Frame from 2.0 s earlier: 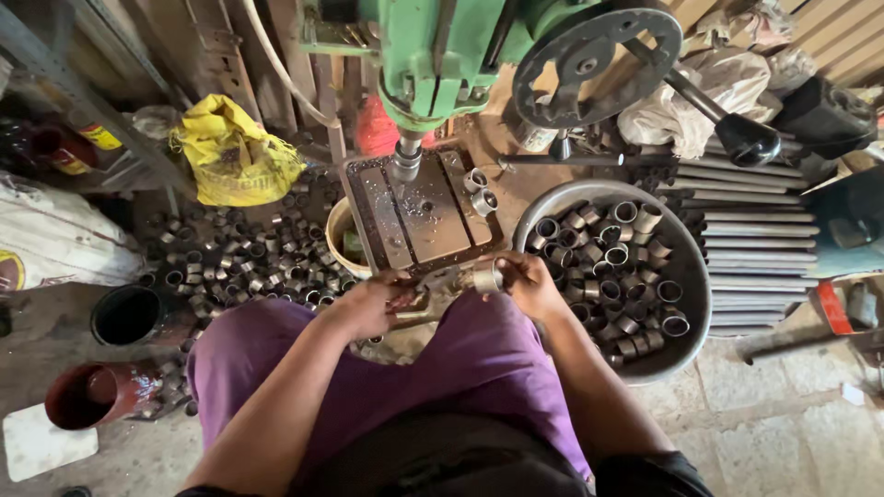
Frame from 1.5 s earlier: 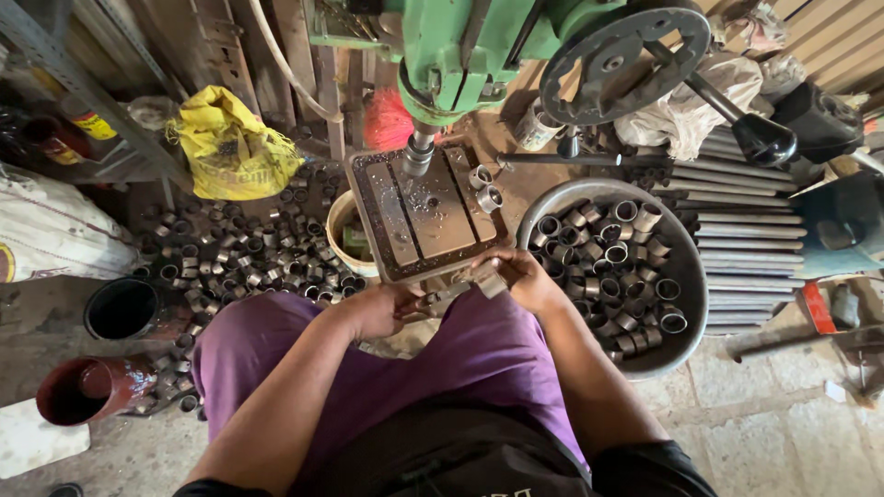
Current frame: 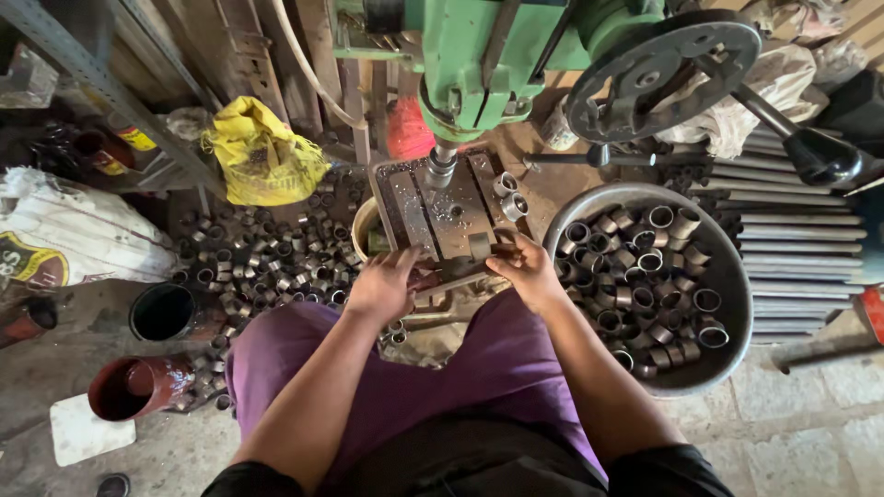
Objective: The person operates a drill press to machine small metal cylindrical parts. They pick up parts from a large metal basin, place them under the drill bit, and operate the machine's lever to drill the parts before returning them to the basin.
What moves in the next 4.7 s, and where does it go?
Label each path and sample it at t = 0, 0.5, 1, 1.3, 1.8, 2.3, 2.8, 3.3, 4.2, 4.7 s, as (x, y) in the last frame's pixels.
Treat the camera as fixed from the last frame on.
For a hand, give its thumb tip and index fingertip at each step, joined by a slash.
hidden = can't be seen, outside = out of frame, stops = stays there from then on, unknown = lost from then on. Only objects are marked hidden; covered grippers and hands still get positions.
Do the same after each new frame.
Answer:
metal pliers: (439, 272) (410, 233) stops
drill press feed wheel with lever handles: (658, 77) (658, 77) (687, 93) (680, 90) (677, 90) (670, 91) (662, 90) (669, 91) (678, 95) (681, 107)
short metal sleeve: (479, 247) (436, 215) (431, 214) stops
left hand: (401, 282)/(418, 244) (401, 245)/(386, 235) (395, 242)/(384, 232) (396, 243)/(381, 233) (398, 241)/(380, 235) (398, 243)/(382, 231) (402, 241)/(380, 234) (400, 242)/(381, 237) (392, 246)/(378, 237) (393, 246)/(378, 233)
right hand: (490, 262)/(493, 232) (643, 226)/(647, 210) (686, 174)/(693, 169) (675, 178)/(666, 180) (650, 168)/(647, 165) (642, 166)/(643, 166) (641, 160)/(641, 159) (632, 158)/(634, 156) (629, 135)/(615, 149) outside

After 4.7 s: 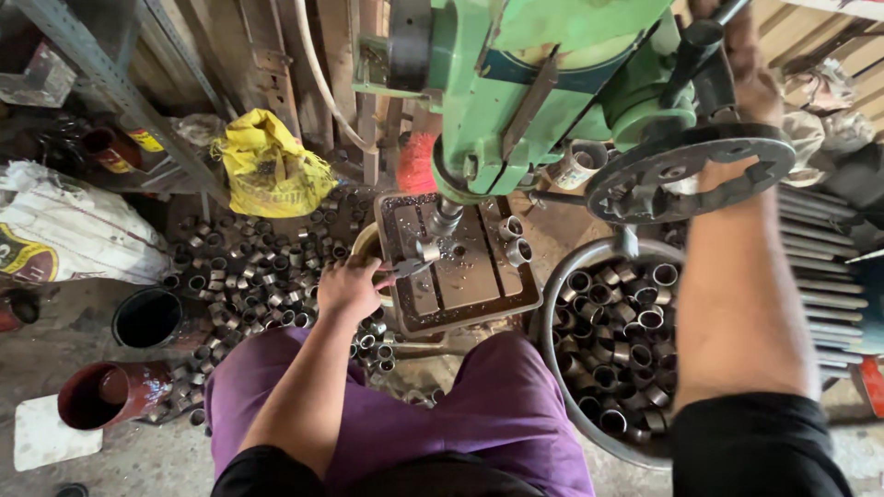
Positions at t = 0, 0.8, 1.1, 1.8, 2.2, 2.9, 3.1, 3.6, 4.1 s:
metal pliers: (405, 269) (405, 263) (404, 261) (406, 248) (404, 249) (391, 263) (366, 263) (316, 279) (458, 334)
drill press feed wheel with lever handles: (687, 173) (673, 158) (672, 153) (696, 161) (706, 175) stops
short metal sleeve: (428, 250) (428, 244) (429, 243) (427, 227) (425, 227) (410, 243) (388, 235) hidden hidden
short metal sleeve: hidden hidden hidden hidden hidden hidden hidden (691, 352) (571, 343)
left hand: (391, 280)/(376, 265) (391, 273)/(372, 268) (388, 271)/(372, 268) (385, 278)/(374, 253) (377, 288)/(371, 252) (368, 292)/(361, 269) (346, 292)/(345, 279) (323, 296)/(299, 279) (414, 354)/(437, 342)
right hand: (774, 75)/(754, 55) (669, 227)/(663, 220) (642, 219)/(641, 226) (818, 277)/outside (860, 340)/outside (653, 348)/(662, 337) (630, 362)/(646, 336) (675, 352)/(681, 338) (590, 337)/(569, 288)

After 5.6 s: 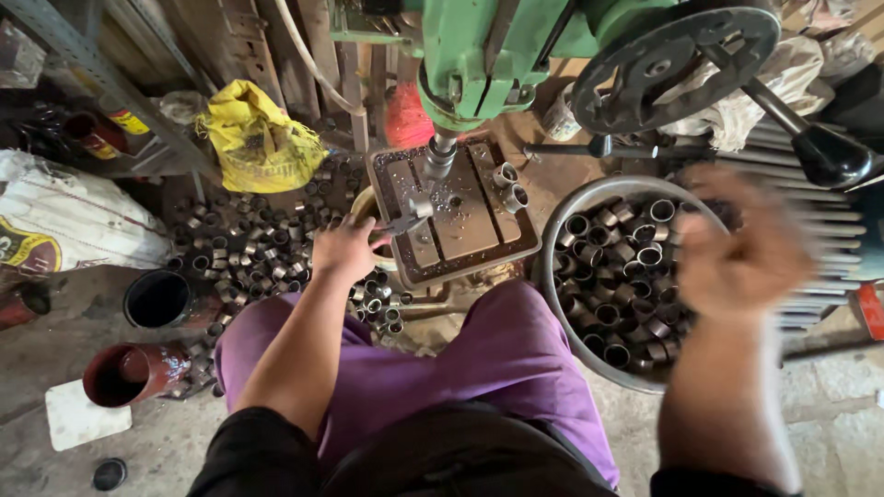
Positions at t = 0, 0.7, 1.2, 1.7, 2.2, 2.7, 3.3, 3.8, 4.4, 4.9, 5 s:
drill press feed wheel with lever handles: (670, 66) (670, 74) (671, 77) (664, 76) (649, 72) (651, 74) (655, 73) (657, 85) (654, 85) (651, 75) (650, 74)
right hand: (696, 224)/(704, 186) (701, 140)/(692, 142) (651, 150)/(645, 147) (638, 153)/(640, 153) (634, 147)/(637, 142) (629, 146)/(632, 143) (625, 144)/(627, 148) (654, 85)/(625, 101) (668, 40)/(667, 21) (659, 148)/(657, 148) (658, 150)/(649, 141)

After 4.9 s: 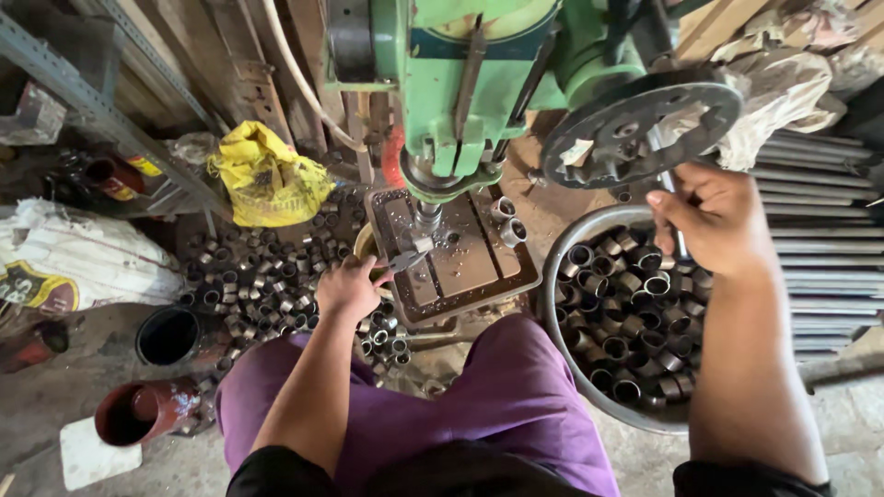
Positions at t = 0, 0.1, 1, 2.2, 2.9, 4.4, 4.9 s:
metal pliers: (401, 262) (400, 262) (404, 263) (314, 291) (441, 299) (459, 309) (448, 308)
short metal sleeve: hidden hidden hidden hidden (613, 296) (499, 284) (479, 283)
left hand: (388, 278)/(370, 267) (388, 277)/(370, 266) (394, 280)/(376, 273) (308, 310)/(294, 287) (408, 328)/(418, 315) (428, 338)/(437, 321) (410, 319)/(428, 307)
right hand: (654, 195)/(651, 194) (652, 197)/(644, 187) (758, 209)/(864, 168) (607, 287)/(604, 280) (594, 294)/(604, 289) (513, 290)/(530, 282) (496, 288)/(510, 277)

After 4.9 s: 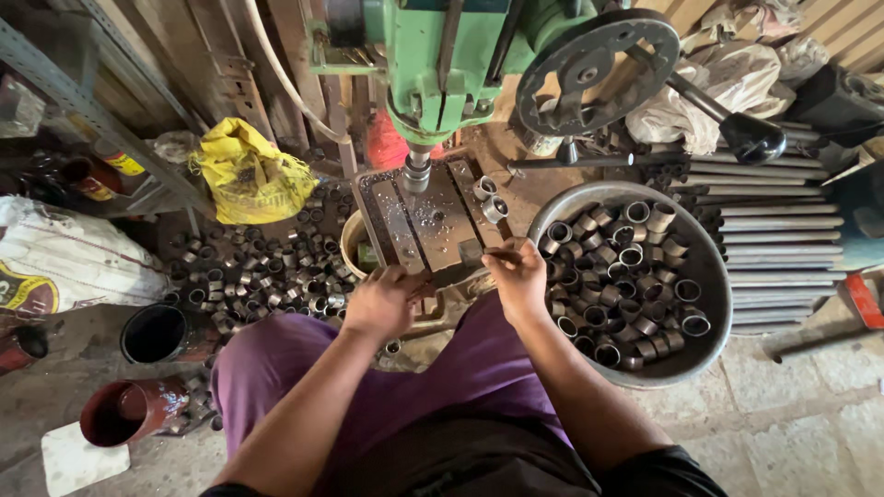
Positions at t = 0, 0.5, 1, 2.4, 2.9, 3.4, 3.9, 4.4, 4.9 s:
metal pliers: (442, 277) (397, 247) (399, 241) (391, 233) (393, 230) (393, 231) (398, 233) stops
drill press feed wheel with lever handles: (595, 73) (595, 73) (634, 92) (592, 85) (586, 81) (586, 81) (601, 102) (612, 98) (617, 79)
short metal sleeve: (471, 253) (419, 227) (419, 220) (412, 215) (412, 213) (413, 212) (418, 213) stops
left hand: (406, 288)/(423, 277) (384, 258)/(367, 248) (381, 258)/(368, 246) (380, 245)/(363, 239) (379, 243)/(359, 239) (381, 243)/(361, 237) (385, 246)/(369, 244) stops
right hand: (487, 258)/(500, 247) (708, 171)/(728, 153) (622, 171)/(618, 164) (601, 162)/(602, 157) (597, 156)/(601, 148) (594, 152)/(598, 147) (618, 114)/(620, 99) (636, 99)/(638, 61) (632, 134)/(638, 93)

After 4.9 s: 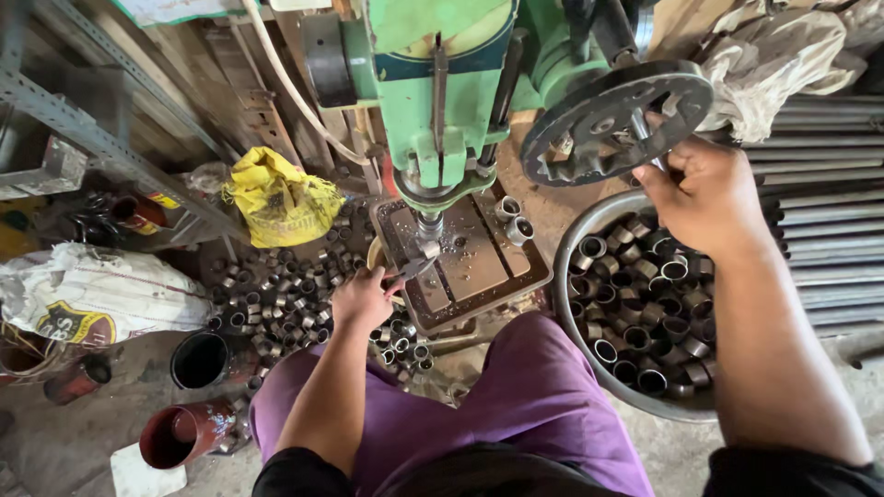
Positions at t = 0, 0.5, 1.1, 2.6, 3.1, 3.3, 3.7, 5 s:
metal pliers: (410, 269) (411, 269) (402, 274) (396, 308) (472, 334) (471, 343) (480, 357) (414, 270)
drill press feed wheel with lever handles: (615, 123) (620, 122) (612, 135) (621, 144) (621, 144) (621, 144) (621, 144) (633, 118)
short metal sleeve: hidden hidden hidden (710, 319) (550, 339) (527, 342) (517, 351) (432, 249)
left hand: (399, 283)/(377, 284) (397, 286)/(382, 280) (387, 291)/(370, 283) (361, 347)/(372, 330) (434, 362)/(459, 344) (433, 367)/(456, 351) (429, 388)/(458, 359) (406, 280)/(390, 276)
right hand: (638, 169)/(642, 126) (615, 172)/(613, 150) (697, 213)/(790, 160) (707, 315)/(708, 308) (559, 320)/(542, 298) (522, 326)/(494, 289) (504, 349)/(468, 307) (647, 188)/(637, 181)

